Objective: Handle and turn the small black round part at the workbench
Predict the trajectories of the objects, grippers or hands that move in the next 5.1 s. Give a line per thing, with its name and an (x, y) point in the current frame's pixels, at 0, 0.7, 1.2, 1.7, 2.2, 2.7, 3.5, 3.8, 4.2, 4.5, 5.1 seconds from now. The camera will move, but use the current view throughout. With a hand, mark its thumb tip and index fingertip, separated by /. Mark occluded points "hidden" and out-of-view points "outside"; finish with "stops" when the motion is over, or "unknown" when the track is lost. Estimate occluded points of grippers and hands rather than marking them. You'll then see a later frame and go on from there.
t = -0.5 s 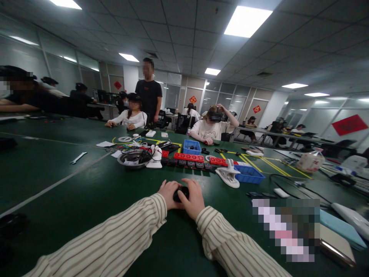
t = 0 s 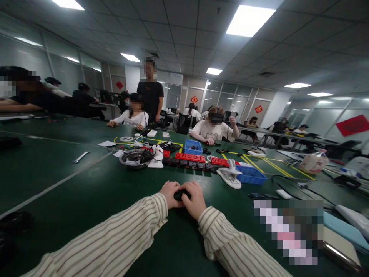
left hand: (183, 204)/(183, 193) (185, 204)/(183, 194) (185, 205)/(183, 188) (183, 204)/(183, 193) (186, 207)/(184, 190) (184, 207)/(183, 195) (182, 205)/(182, 194) (182, 206)/(184, 192) (186, 206)/(182, 193) (184, 206)/(183, 194) (186, 211)/(185, 188)
right hand: (184, 193)/(180, 192) (181, 190)/(183, 189) (182, 191)/(183, 183) (184, 193)/(180, 192) (182, 189)/(186, 184) (187, 196)/(180, 196) (184, 193)/(182, 192) (185, 197)/(178, 194) (180, 189)/(185, 187) (184, 195)/(180, 193) (182, 189)/(187, 186)

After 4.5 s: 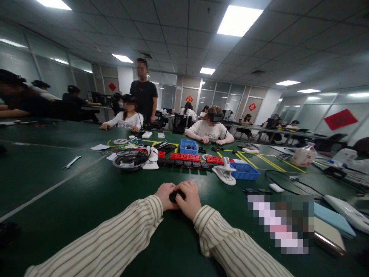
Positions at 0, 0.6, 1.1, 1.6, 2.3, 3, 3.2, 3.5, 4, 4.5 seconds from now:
right hand: (178, 194)/(175, 194) (177, 189)/(181, 185) (179, 196)/(175, 199) (176, 188)/(180, 185) (177, 192)/(177, 188) (178, 196)/(176, 197) (177, 196)/(175, 192) (174, 191)/(180, 189) (178, 198)/(172, 196) (175, 192)/(178, 191)

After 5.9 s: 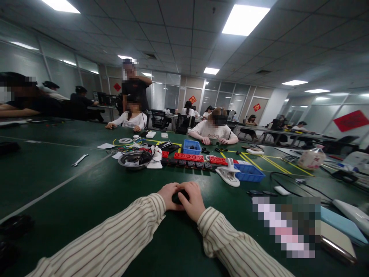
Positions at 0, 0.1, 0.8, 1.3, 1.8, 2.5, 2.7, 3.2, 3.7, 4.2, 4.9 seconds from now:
left hand: (182, 209)/(183, 191) (183, 209)/(184, 185) (182, 208)/(182, 197) (185, 209)/(183, 192) (182, 208)/(182, 194) (183, 208)/(182, 197) (182, 209)/(183, 196) (185, 207)/(181, 195) (184, 211)/(183, 187) (184, 207)/(181, 196) (187, 214)/(184, 189)
right hand: (180, 194)/(178, 192) (179, 192)/(180, 187) (183, 195)/(178, 196) (179, 190)/(184, 188) (183, 196)/(179, 194) (183, 195)/(179, 194) (183, 198)/(178, 198) (180, 190)/(183, 191) (181, 194)/(179, 187) (180, 192)/(182, 192) (180, 190)/(182, 186)

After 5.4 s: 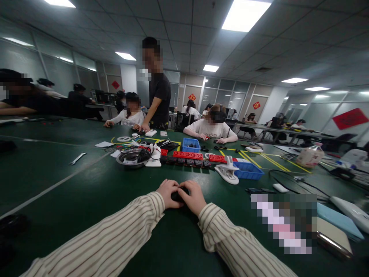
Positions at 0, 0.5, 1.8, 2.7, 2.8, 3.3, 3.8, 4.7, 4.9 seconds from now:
small black round part: (179, 195) (180, 195) (178, 196) (179, 195) (178, 197) (181, 196) (178, 196) (180, 203) (181, 204)
left hand: (181, 206)/(181, 193) (185, 208)/(181, 189) (180, 206)/(180, 194) (181, 207)/(182, 191) (180, 207)/(182, 192) (184, 212)/(181, 188) (182, 207)/(181, 194) (182, 215)/(181, 201) (184, 219)/(184, 197)
right hand: (178, 190)/(178, 190) (177, 191)/(180, 184) (180, 195)/(176, 195) (179, 194)/(178, 192) (181, 196)/(177, 195) (180, 187)/(183, 182) (182, 195)/(178, 193) (185, 200)/(178, 198) (184, 199)/(179, 191)

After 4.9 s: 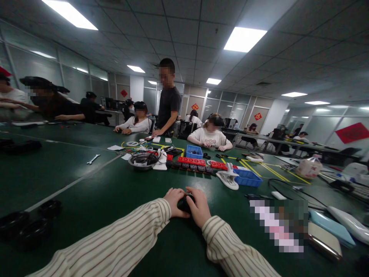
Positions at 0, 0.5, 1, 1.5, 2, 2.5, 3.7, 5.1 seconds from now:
right hand: (189, 197)/(185, 191) (183, 198)/(187, 196) (188, 202)/(182, 200) (184, 197)/(188, 195) (189, 202)/(183, 200) (185, 197)/(189, 193) (189, 201)/(186, 198) (187, 200)/(184, 192)

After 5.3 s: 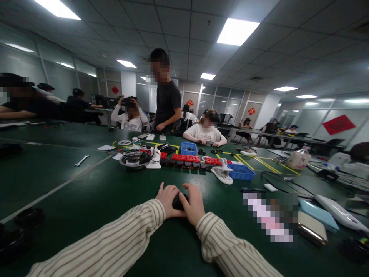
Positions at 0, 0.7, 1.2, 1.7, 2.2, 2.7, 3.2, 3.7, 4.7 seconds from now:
right hand: (181, 194)/(182, 188) (181, 197)/(176, 193) (177, 197)/(180, 195) (181, 199)/(174, 192) (179, 196)/(180, 195) (181, 199)/(174, 193) (177, 199)/(182, 195) (180, 196)/(182, 189) (178, 197)/(180, 191)

